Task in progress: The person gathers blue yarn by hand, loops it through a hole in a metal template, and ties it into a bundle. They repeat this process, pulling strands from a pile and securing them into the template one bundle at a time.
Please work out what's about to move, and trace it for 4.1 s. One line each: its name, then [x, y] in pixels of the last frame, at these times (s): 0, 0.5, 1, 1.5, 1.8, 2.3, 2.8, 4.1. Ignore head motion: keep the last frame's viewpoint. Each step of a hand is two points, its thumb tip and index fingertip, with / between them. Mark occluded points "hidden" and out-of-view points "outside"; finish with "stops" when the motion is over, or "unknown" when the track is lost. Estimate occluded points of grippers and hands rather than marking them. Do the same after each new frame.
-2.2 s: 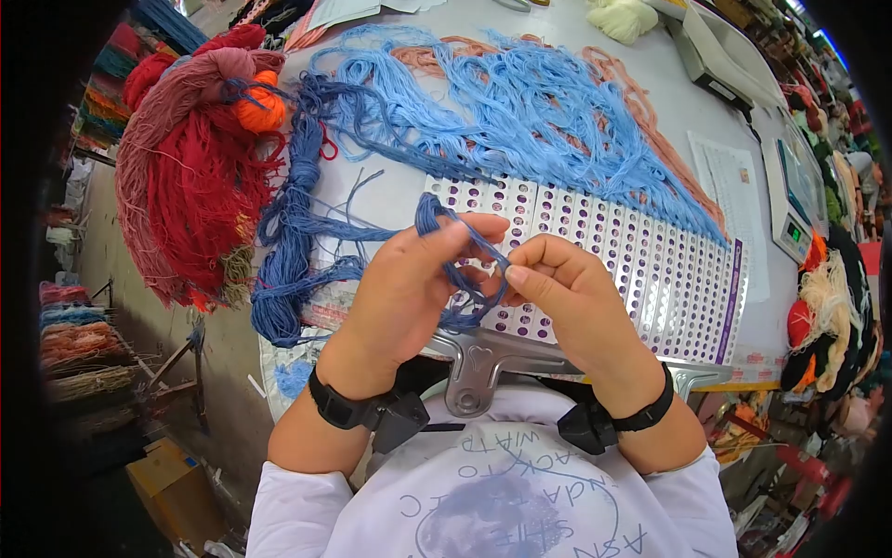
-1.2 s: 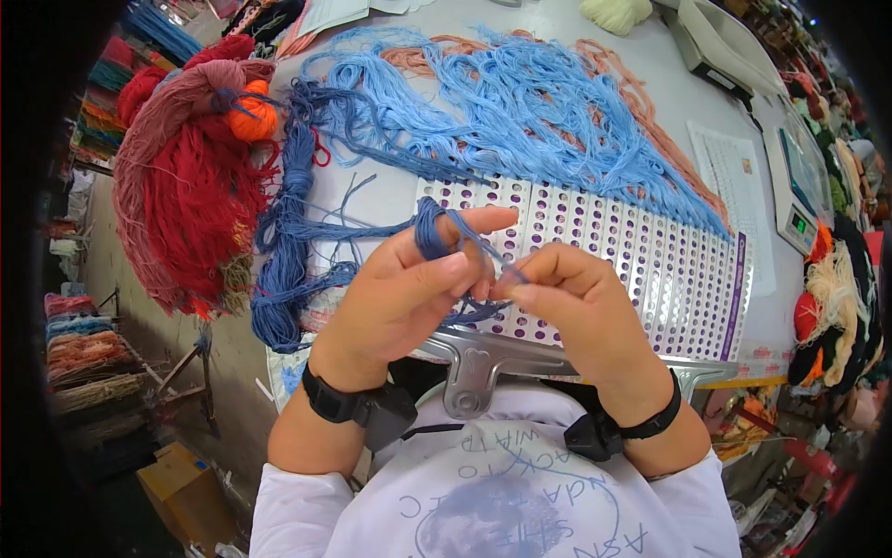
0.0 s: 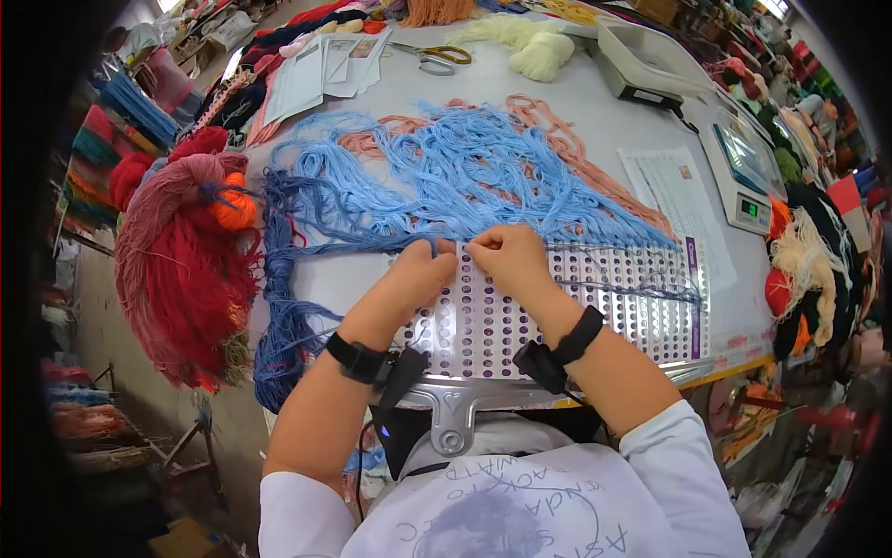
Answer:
bunch of dark blue yarn: [369, 247] [380, 236] [372, 233] [347, 245] [275, 225] [427, 286] [407, 306] [245, 317]
dark blue yarn strand: [599, 286] [596, 283] [463, 244] [424, 234] [379, 216] [374, 220] hidden hidden
dark blue yarn strand: hidden hidden hidden hidden hidden hidden [432, 293] [501, 285]
left hand: [457, 259]/[461, 256] [463, 245]/[461, 251] [371, 199]/[377, 197] [353, 204]/[341, 210] [233, 147]/[234, 150] [433, 255]/[484, 248] [408, 272]/[466, 265] [170, 250]/[167, 275]
right hand: [471, 247]/[477, 247] [483, 259]/[479, 255] [497, 254]/[497, 245] [499, 257]/[486, 234] [497, 261]/[485, 233] [447, 298]/[442, 296] [449, 307]/[441, 311] [686, 296]/[682, 281]

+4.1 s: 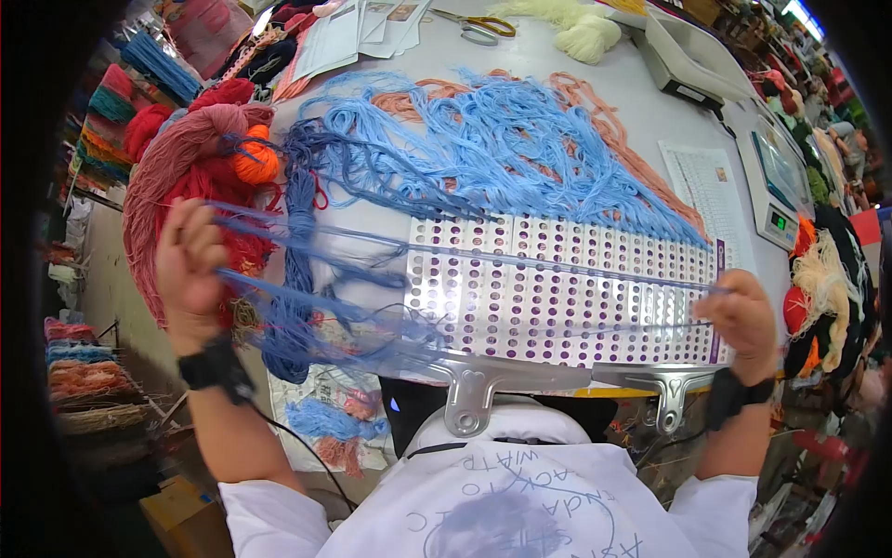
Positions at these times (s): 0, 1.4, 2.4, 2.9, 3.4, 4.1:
bunch of dark blue yarn: [258, 279] [449, 206] [456, 208] [410, 168] [518, 262] [491, 265]
dark blue yarn strand: [557, 266] [659, 284] [539, 220] [493, 205] hidden hidden
left hand: [181, 202]/[176, 229] [525, 224]/[516, 234] [484, 181]/[467, 186] [410, 122]/[438, 117] [521, 240]/[574, 232] [489, 236]/[544, 234]
right hand: [720, 302]/[717, 287] [540, 243]/[535, 232] [556, 236]/[557, 219] [548, 235]/[547, 223] [550, 273]/[540, 278] [533, 289]/[529, 288]

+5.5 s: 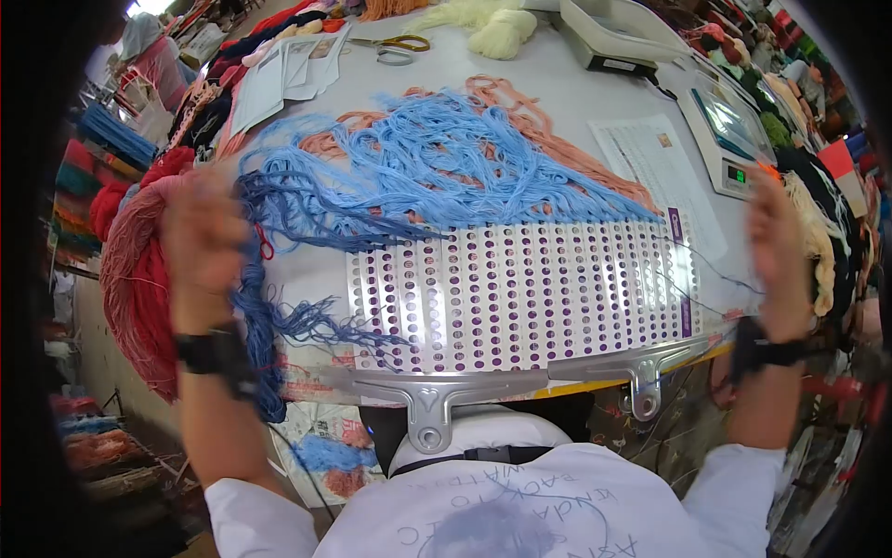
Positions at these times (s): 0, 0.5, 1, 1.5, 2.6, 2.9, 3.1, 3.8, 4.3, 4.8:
bunch of dark blue yarn: [258, 286] [391, 235] [376, 242] [361, 217] [381, 197] [383, 217] [357, 204] [458, 218] [365, 208] [256, 237]
dark blue yarn strand: [718, 286] [622, 225] [590, 228] [470, 237] [480, 237] [485, 238] [482, 238] [484, 220] [449, 218] [378, 205]
left hand: [195, 177]/[226, 156] [462, 236]/[462, 232] [453, 227]/[448, 230] [355, 185]/[369, 188] [391, 198]/[389, 202] [369, 183]/[372, 177] [334, 180]/[334, 174] [486, 238]/[470, 223] [380, 205]/[361, 202] [206, 147]/[204, 154]
right hand: [763, 180]/[746, 166] [478, 236]/[482, 236] [493, 250]/[486, 239] [499, 245]/[499, 237] [497, 247]/[501, 234] [499, 249]/[502, 234] [499, 250]/[503, 234] [498, 228]/[505, 223] [497, 241]/[497, 232] [496, 244]/[498, 234]

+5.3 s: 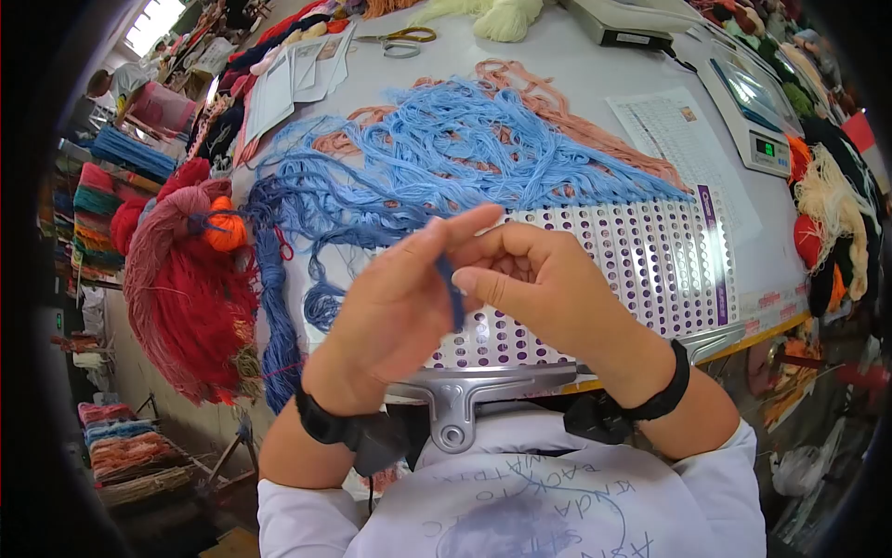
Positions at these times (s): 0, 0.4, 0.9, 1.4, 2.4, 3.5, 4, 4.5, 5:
bunch of dark blue yarn: [449, 279] [461, 292] [442, 277] [423, 270] [307, 236] [424, 238] [490, 201] [286, 230] [475, 250]
dark blue yarn strand: hidden hidden hidden [479, 268] hidden [625, 229] [640, 233] [412, 200] hidden
left hand: [428, 221]/[492, 218] [435, 249]/[504, 249] [465, 291]/[495, 273] [398, 263]/[431, 267] [383, 196]/[415, 197] [425, 178]/[429, 178] [520, 220]/[508, 215] [243, 151]/[242, 154] [456, 213]/[503, 204]
right hand: [469, 282]/[461, 265] [485, 295]/[475, 298] [489, 304]/[478, 302] [516, 282]/[501, 281] [690, 142]/[674, 137] [545, 231]/[537, 216] [535, 219]/[530, 206] [542, 230]/[527, 207] [480, 249]/[473, 249]

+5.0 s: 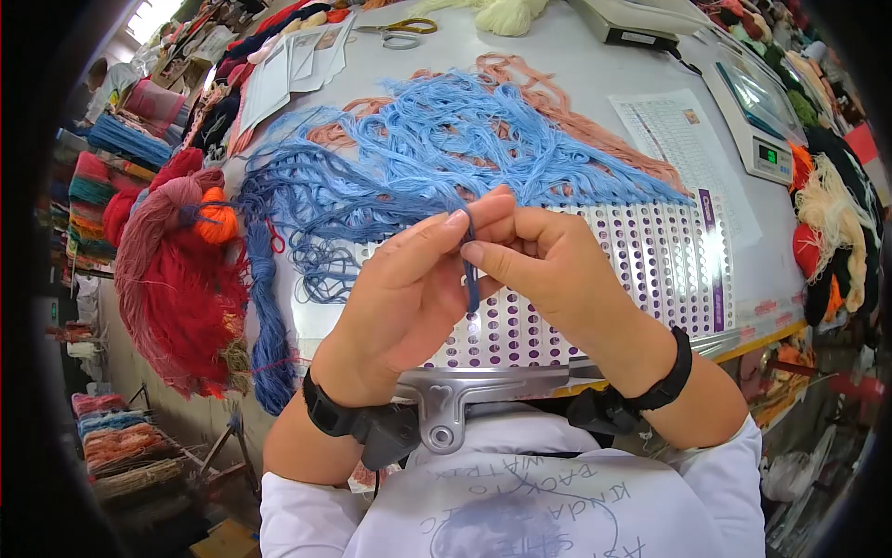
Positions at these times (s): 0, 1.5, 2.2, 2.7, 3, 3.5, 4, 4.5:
bunch of dark blue yarn: [468, 251] [451, 247] [221, 285] [295, 291] [421, 229] [425, 219] [426, 215] [460, 205]
dark blue yarn strand: hidden hidden [602, 269] [766, 278] [677, 250] [677, 250] [674, 251] [525, 216]
left hand: [450, 212]/[500, 203] [442, 241]/[490, 235] [143, 253]/[142, 265] [241, 155]/[258, 157] [518, 231]/[520, 224] [523, 215]/[523, 219] [523, 215]/[523, 219] [455, 166]/[454, 173]
right hand: [474, 251]/[467, 250] [485, 266]/[479, 266] [809, 219]/[802, 221] [799, 162]/[783, 153] [539, 218]/[541, 218] [540, 216]/[544, 218] [551, 230]/[542, 218] [557, 216]/[559, 213]

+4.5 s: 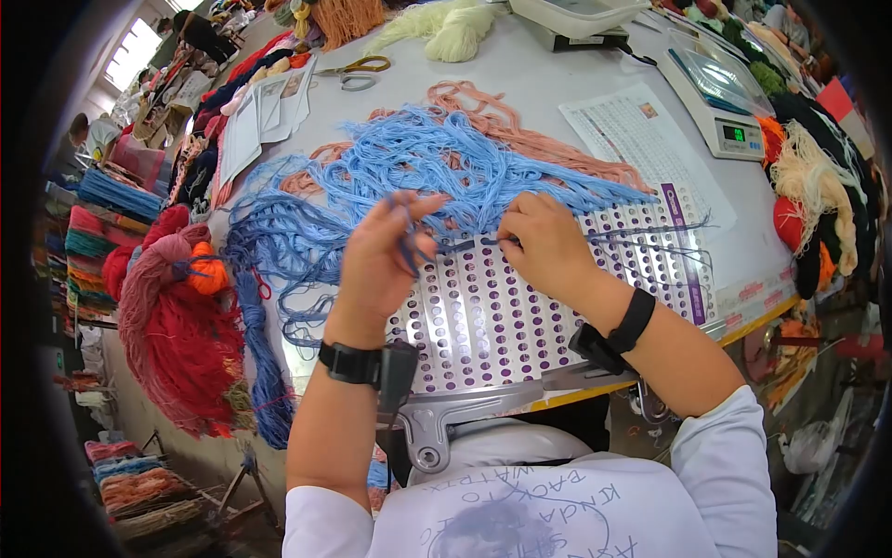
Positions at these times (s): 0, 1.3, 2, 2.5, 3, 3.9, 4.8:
bunch of dark blue yarn: [408, 244] [392, 303] [396, 322] [390, 326] [380, 313] [264, 325] [357, 297]
dark blue yarn strand: hidden hidden hidden hidden [412, 305] [748, 242] [653, 249]
left hand: [400, 208]/[399, 215] [375, 275]/[418, 256] [369, 312]/[427, 280] [361, 315]/[425, 289] [381, 318]/[417, 300] [179, 225]/[192, 208] [500, 237]/[498, 242]
right hand: [510, 238]/[512, 235] [475, 134]/[476, 108] [409, 332]/[410, 333] [413, 339]/[409, 336] [433, 309]/[429, 313] [805, 144]/[795, 138] [516, 252]/[512, 242]

